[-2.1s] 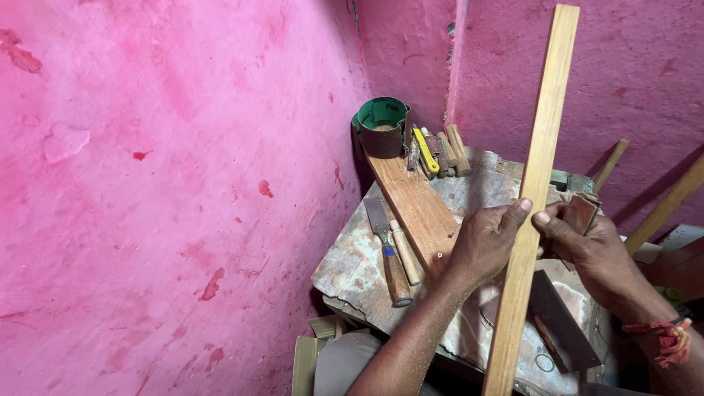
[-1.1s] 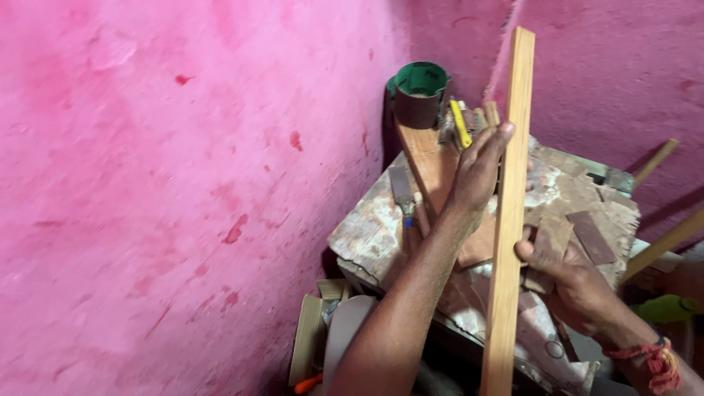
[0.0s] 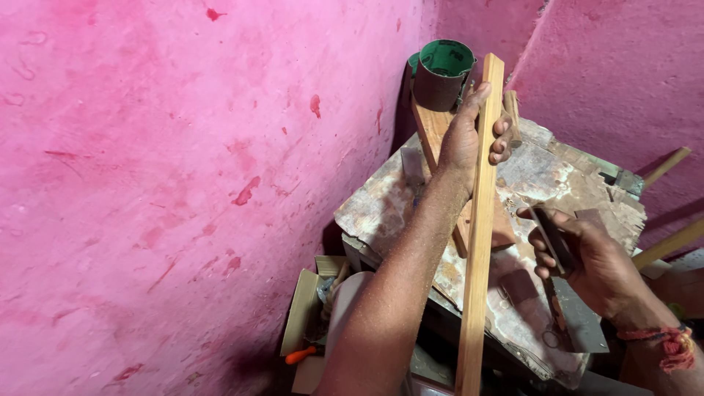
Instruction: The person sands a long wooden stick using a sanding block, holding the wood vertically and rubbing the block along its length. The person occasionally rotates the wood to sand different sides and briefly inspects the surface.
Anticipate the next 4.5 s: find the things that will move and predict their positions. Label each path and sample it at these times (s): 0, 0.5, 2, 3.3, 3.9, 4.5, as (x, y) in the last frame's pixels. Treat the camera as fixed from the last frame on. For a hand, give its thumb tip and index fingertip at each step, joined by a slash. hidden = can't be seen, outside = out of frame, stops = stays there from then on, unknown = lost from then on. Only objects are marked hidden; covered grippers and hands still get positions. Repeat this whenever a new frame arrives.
long wooden stick: (481, 231) (486, 234) (489, 229) (520, 237) stops
folded sandpaper with tan backing: (553, 240) (543, 225) (584, 209) (589, 213) (585, 206) (592, 199)
left hand: (484, 86)/(500, 97) (496, 91)/(519, 89) (516, 102)/(530, 102) (595, 177)/(568, 153) (571, 178)/(566, 152) (563, 164)/(573, 161)
right hand: (563, 216)/(533, 219) (558, 224)/(554, 194) (596, 199)/(551, 217) (607, 204)/(589, 191) (601, 203)/(591, 193) (627, 197)/(618, 192)

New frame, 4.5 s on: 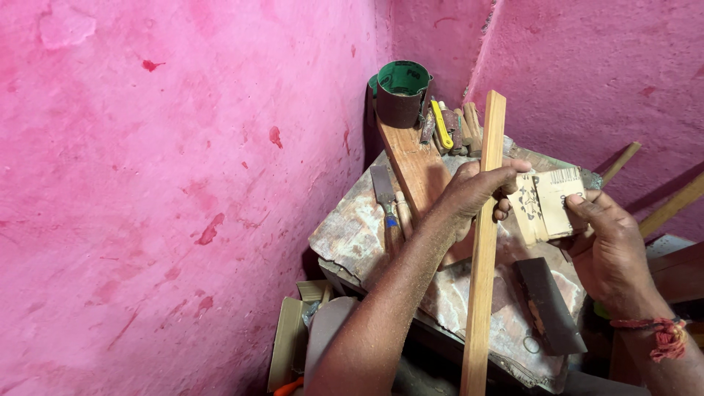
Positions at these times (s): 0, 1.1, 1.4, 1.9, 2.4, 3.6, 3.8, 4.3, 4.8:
folded sandpaper with tan backing: (547, 205) (537, 210) (538, 206) (558, 196) (553, 195) (519, 216) (521, 209) (533, 223) (534, 221)
left hand: (515, 174)/(525, 169) (520, 188)/(515, 186) (517, 191)/(507, 192) (512, 195)/(505, 193) (521, 171)/(503, 188) (498, 166)/(499, 181) (518, 178)/(505, 183) (527, 187)/(514, 186) (519, 202)/(521, 190)
right hand: (578, 200)/(570, 195) (557, 211)/(548, 190) (544, 217)/(545, 204) (595, 196)/(576, 201) (579, 198)/(556, 208) (534, 225)/(526, 200) (529, 230)/(529, 195) (545, 215)/(525, 207) (559, 211)/(555, 188)

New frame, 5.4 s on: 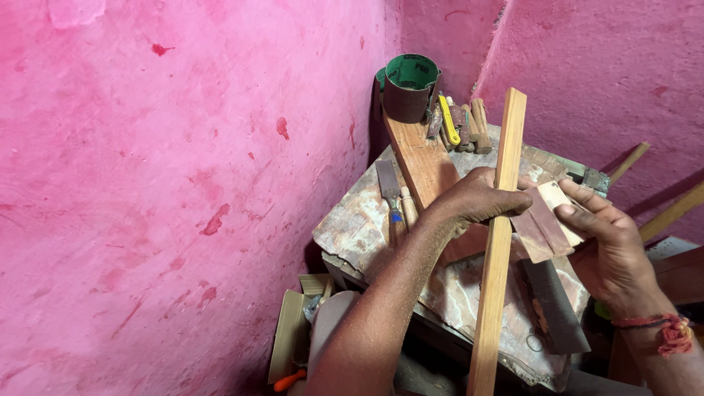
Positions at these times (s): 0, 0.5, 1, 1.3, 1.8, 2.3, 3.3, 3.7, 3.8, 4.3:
long wooden stick: (497, 246) (500, 241) (492, 242) (493, 238) (491, 239) (485, 243) (480, 241) stops
folded sandpaper with tan backing: (546, 222) (558, 222) (560, 218) (565, 213) (571, 212) (551, 220) (542, 212) (531, 202) stops
left hand: (530, 204)/(531, 189) (532, 202)/(544, 184) (521, 202)/(528, 188) (527, 187)/(525, 188) (540, 202)/(515, 191) (521, 201)/(510, 191) (530, 179)/(512, 192) (518, 177)/(501, 177) (519, 177)/(501, 177) (517, 177)/(509, 178)
right hand: (569, 210)/(563, 187) (584, 205)/(561, 191) (556, 222)/(555, 195) (558, 219)/(570, 209) (561, 210)/(572, 202) (541, 225)/(559, 208) (539, 230)/(542, 211) (528, 239)/(524, 219) (528, 230)/(528, 217) (533, 223)/(558, 202)

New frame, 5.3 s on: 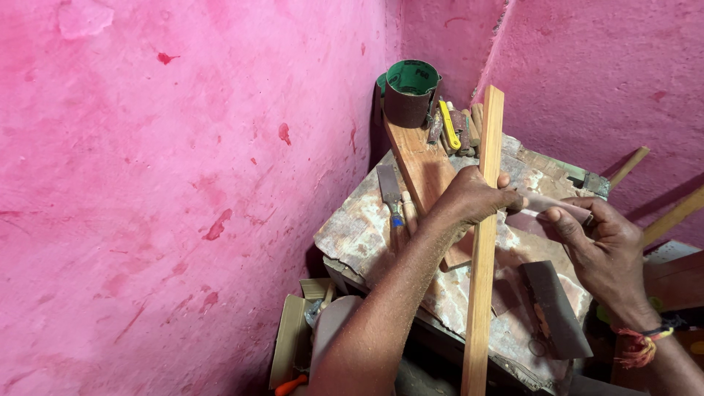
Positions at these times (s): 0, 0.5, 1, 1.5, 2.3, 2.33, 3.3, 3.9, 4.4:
long wooden stick: (484, 246) (490, 243) (491, 246) (491, 243) (502, 248) (503, 249) (504, 229) (518, 243) (489, 240)
folded sandpaper with tan backing: (548, 212) (553, 212) (558, 215) (553, 215) (552, 231) (550, 232) (463, 272) (501, 279) (488, 280)
left hand: (520, 204)/(507, 192) (537, 200)/(515, 184) (541, 203)/(518, 194) (538, 208)/(513, 185) (506, 139)/(552, 164) (504, 142)/(551, 157) (506, 138)/(554, 122) (508, 134)/(557, 118) (477, 118)/(504, 102)
right hand: (555, 216)/(553, 208) (564, 213)/(554, 212) (587, 199)/(562, 204) (579, 205)/(563, 209) (543, 225)/(550, 215) (539, 230)/(545, 217) (458, 323)/(466, 276) (492, 277)/(512, 262) (485, 283)/(496, 250)

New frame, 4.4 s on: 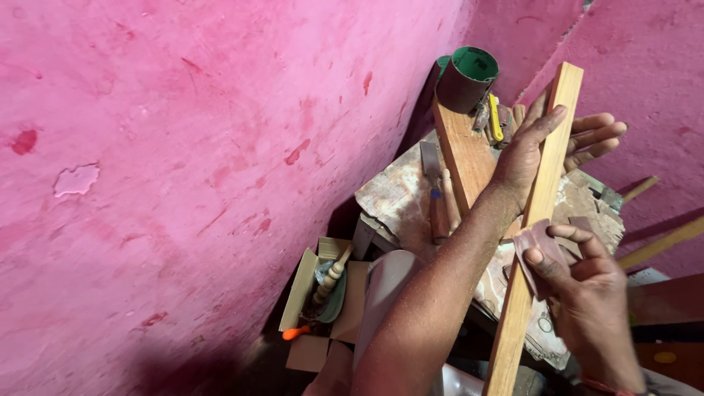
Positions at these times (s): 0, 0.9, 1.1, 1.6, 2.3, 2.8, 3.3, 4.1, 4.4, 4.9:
long wooden stick: (535, 225) (519, 229) (526, 229) (529, 234) (489, 220) (501, 211) (506, 234) (509, 230) stops
folded sandpaper with tan backing: (539, 255) (523, 241) (509, 296) (537, 197) (485, 268) (487, 339) (518, 175) (523, 181) (501, 295) (528, 151)
left hand: (559, 111)/(585, 104) (541, 114)/(567, 116) (539, 112)/(576, 116) (543, 118)/(564, 100) (496, 75)/(506, 75) (501, 89)/(514, 83) (508, 100)/(528, 84) (507, 105)/(535, 86) (501, 103)/(535, 84) (490, 108)/(530, 90)
right hand: (539, 257)/(551, 231) (531, 224)/(538, 222) (523, 275)/(526, 279) (551, 176)/(556, 177) (491, 246)/(493, 245) (494, 326)/(499, 328) (522, 162)/(530, 171) (529, 166)/(535, 180) (508, 265)/(514, 277) (533, 139)/(539, 152)

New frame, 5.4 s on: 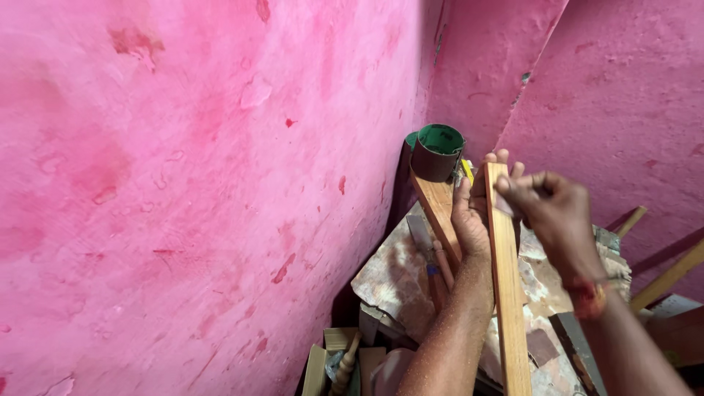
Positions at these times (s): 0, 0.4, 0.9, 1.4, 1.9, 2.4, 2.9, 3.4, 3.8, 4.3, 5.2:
folded sandpaper with tan backing: (505, 202) (513, 289) (503, 212) (495, 187) (495, 183) (499, 186) (517, 229) (519, 270) (510, 201) (505, 182) (498, 214)
left hand: (463, 178)/(491, 157) (464, 177)/(493, 155) (472, 179)/(493, 158) (473, 181)/(492, 160) (480, 179)/(497, 166) (477, 178)/(493, 162) (494, 172)/(500, 158) (493, 173)/(500, 160) (485, 175)/(495, 161) (484, 177)/(498, 162) (486, 167)/(496, 155)
right hand: (507, 190)/(515, 199) (509, 256)/(517, 266) (507, 199)/(514, 207) (502, 175)/(509, 183) (501, 170)/(506, 176) (502, 171)/(509, 177) (520, 211)/(525, 221) (517, 242)/(522, 252) (515, 188)/(518, 195) (510, 173)/(514, 177) (501, 195)/(508, 201)

